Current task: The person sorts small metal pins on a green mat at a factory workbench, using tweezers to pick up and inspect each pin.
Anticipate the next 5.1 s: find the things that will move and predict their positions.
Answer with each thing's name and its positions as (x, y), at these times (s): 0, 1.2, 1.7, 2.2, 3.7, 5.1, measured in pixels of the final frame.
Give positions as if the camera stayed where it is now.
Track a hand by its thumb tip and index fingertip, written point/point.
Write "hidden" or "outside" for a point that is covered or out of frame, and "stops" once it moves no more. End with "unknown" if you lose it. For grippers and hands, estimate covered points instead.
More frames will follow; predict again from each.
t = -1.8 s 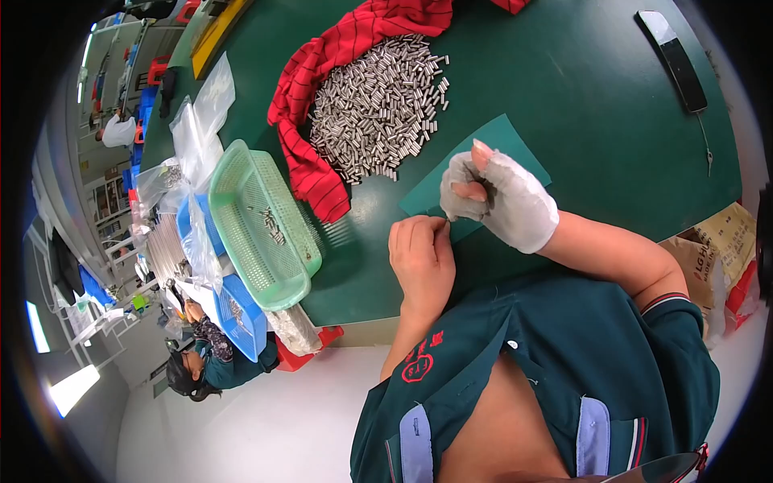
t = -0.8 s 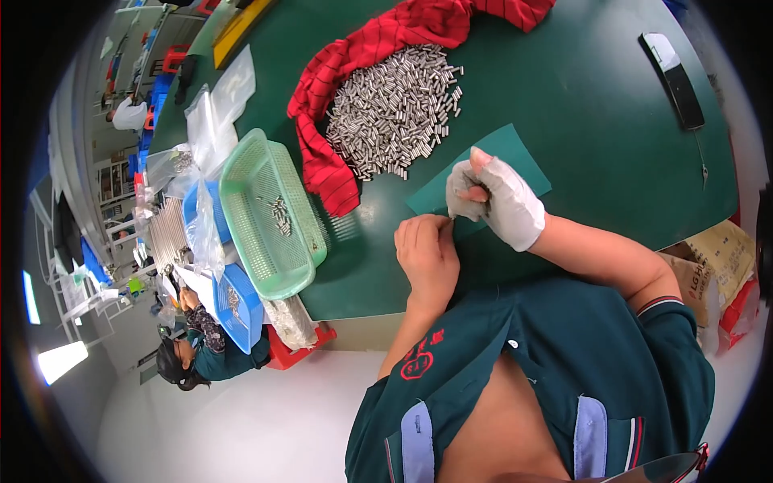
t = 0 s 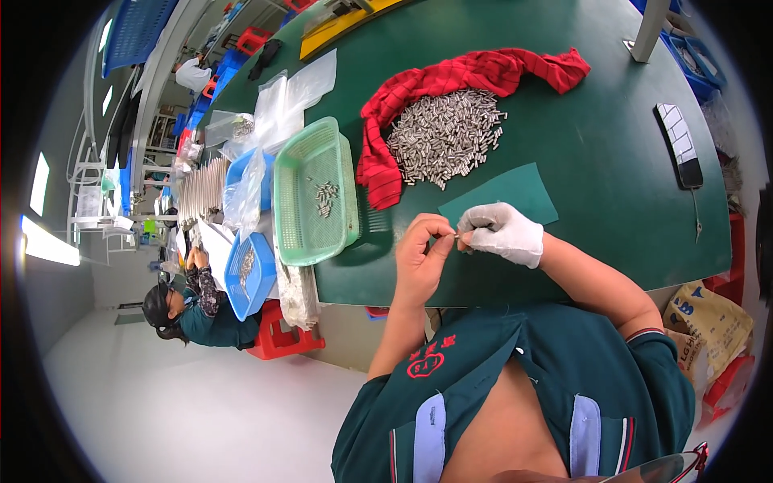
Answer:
left hand: (452, 237)/(449, 234) (445, 273)/(434, 259) (445, 276)/(435, 259) (448, 269)/(438, 255) (448, 202)/(445, 200) (465, 245)/(472, 236)
right hand: (463, 239)/(461, 242) (485, 260)/(488, 254) (483, 263)/(485, 254) (485, 261)/(486, 254) (498, 254)/(496, 249) (505, 172)/(496, 196)

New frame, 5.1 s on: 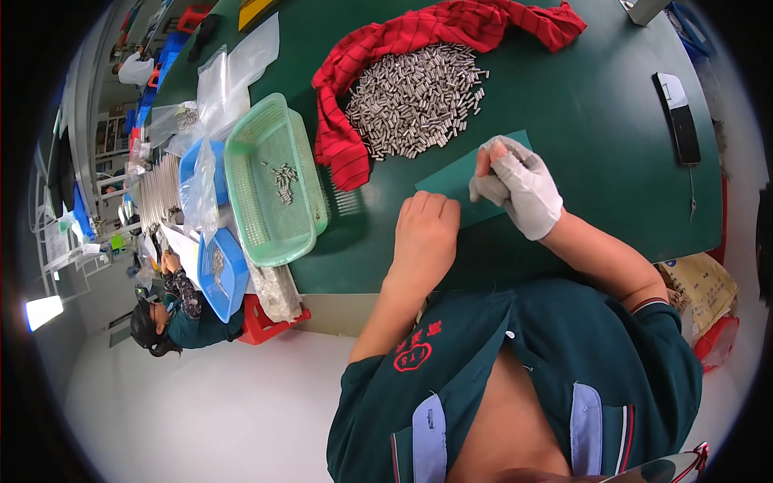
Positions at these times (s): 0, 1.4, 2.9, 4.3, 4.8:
small metal pin: hidden (457, 212) (438, 207) hidden hidden
left hand: (447, 221)/(454, 210) (450, 217)/(450, 212) (435, 211)/(430, 210) (312, 201)/(307, 201) (413, 169)/(407, 166)
right hand: (494, 146)/(483, 172) (490, 134)/(492, 183) (473, 160)/(470, 186) (470, 203)/(469, 205) (473, 230)/(477, 229)

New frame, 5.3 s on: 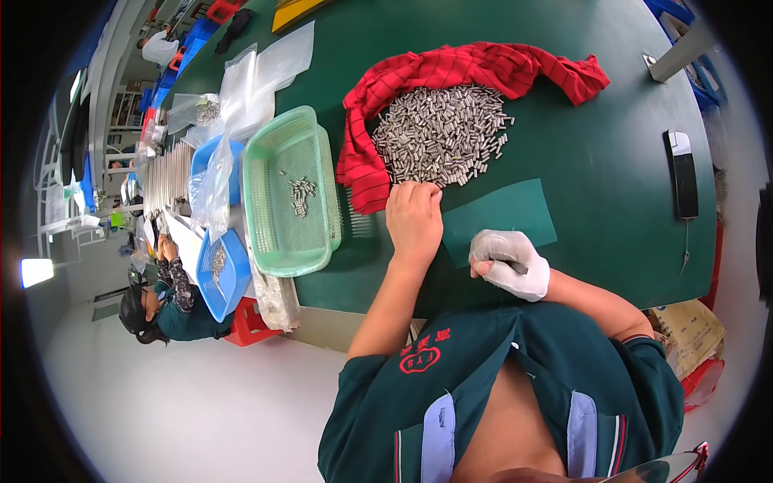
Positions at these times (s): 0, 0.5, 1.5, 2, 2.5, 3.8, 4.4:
small metal pin: hidden (443, 213) (465, 247) (462, 248) (463, 250) (443, 252) (443, 247)
left hand: (440, 196)/(435, 193) (442, 213)/(440, 211) (458, 251)/(458, 248) (458, 251)/(458, 250) (458, 253)/(458, 252) (441, 253)/(438, 250) (435, 246)/(430, 246)
right hand: (480, 267)/(481, 270) (479, 265)/(476, 269) (528, 182)/(507, 228) (524, 180)/(503, 228) (512, 186)/(500, 231) (459, 258)/(455, 254) (464, 253)/(462, 255)

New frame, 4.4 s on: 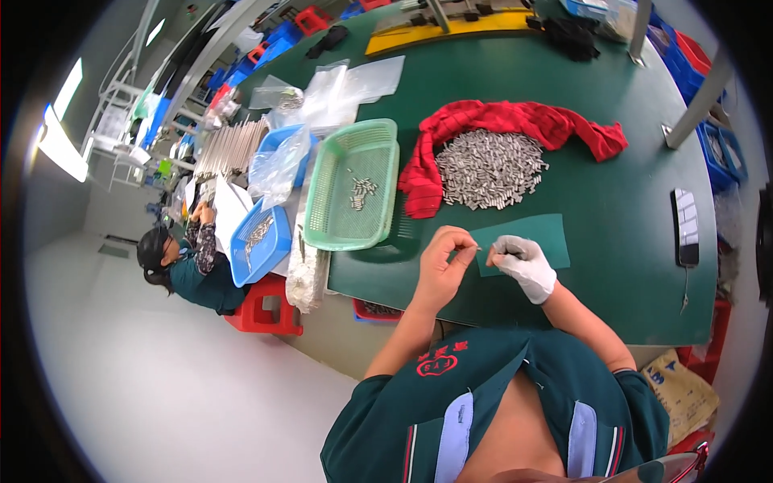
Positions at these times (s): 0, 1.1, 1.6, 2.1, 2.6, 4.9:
small metal pin: hidden hidden (478, 220) (485, 242) (490, 263) (488, 263)
left hand: (470, 247)/(467, 245) (475, 211)/(470, 208) (476, 219)/(475, 215) (485, 256)/(482, 253) (485, 266)/(483, 263) (485, 266)/(483, 264)
right hand: (493, 257)/(490, 261) (498, 261)/(494, 266) (498, 260)/(494, 267) (573, 212)/(527, 227) (549, 207)/(533, 241) (537, 215)/(528, 241)

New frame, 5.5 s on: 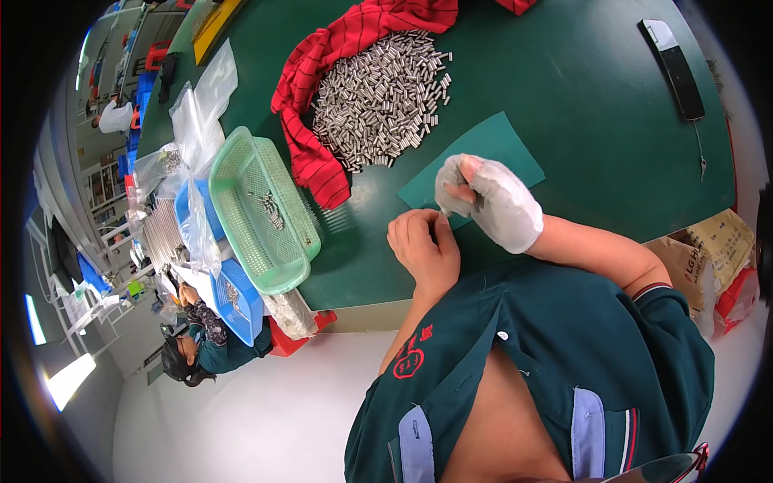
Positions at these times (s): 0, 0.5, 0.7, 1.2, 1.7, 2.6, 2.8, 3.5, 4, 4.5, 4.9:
small metal pin: (441, 213) (434, 219) (431, 221) (421, 229) (427, 222) hidden hidden hidden hidden hidden hidden
small metal pin: hidden hidden hidden hidden hidden hidden hidden (410, 186) (428, 198) (444, 208) (445, 209)
left hand: (440, 217)/(434, 217) (442, 214)/(440, 215) (442, 212)/(439, 213) (415, 231)/(410, 231) (420, 226)/(411, 227) (394, 177)/(387, 176) (399, 165)/(392, 164) (408, 188)/(403, 186) (422, 212)/(420, 207) (442, 217)/(437, 211) (440, 216)/(437, 213)
right hand: (461, 156)/(469, 196) (460, 167)/(474, 202) (464, 160)/(476, 195) (428, 230)/(429, 225) (432, 220)/(432, 220) (456, 216)/(460, 221) (458, 223)/(463, 228) (457, 226)/(459, 232) (470, 167)/(471, 193) (502, 145)/(465, 184) (473, 145)/(477, 186)

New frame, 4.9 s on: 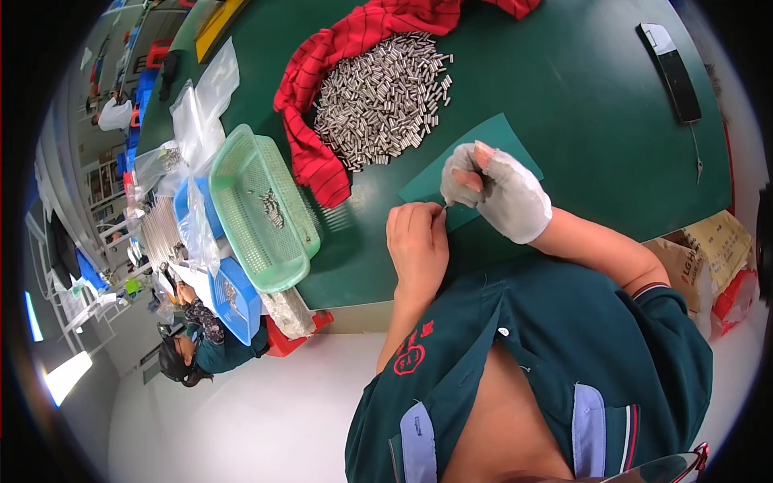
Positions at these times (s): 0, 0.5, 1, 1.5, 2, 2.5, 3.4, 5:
small metal pin: (444, 208) (444, 208) (445, 208) (432, 211) (416, 214) (427, 206) hidden hidden
left hand: (439, 214)/(437, 212) (438, 214)/(437, 211) (439, 214)/(438, 213) (440, 208)/(440, 209) (410, 216)/(407, 217) (421, 212)/(417, 212) (380, 182)/(372, 182) (432, 203)/(429, 202)
right hand: (474, 142)/(477, 184) (472, 144)/(478, 188) (464, 154)/(477, 191) (459, 149)/(473, 188) (433, 207)/(437, 208) (433, 209)/(430, 209) (449, 204)/(451, 206) (472, 138)/(460, 173)

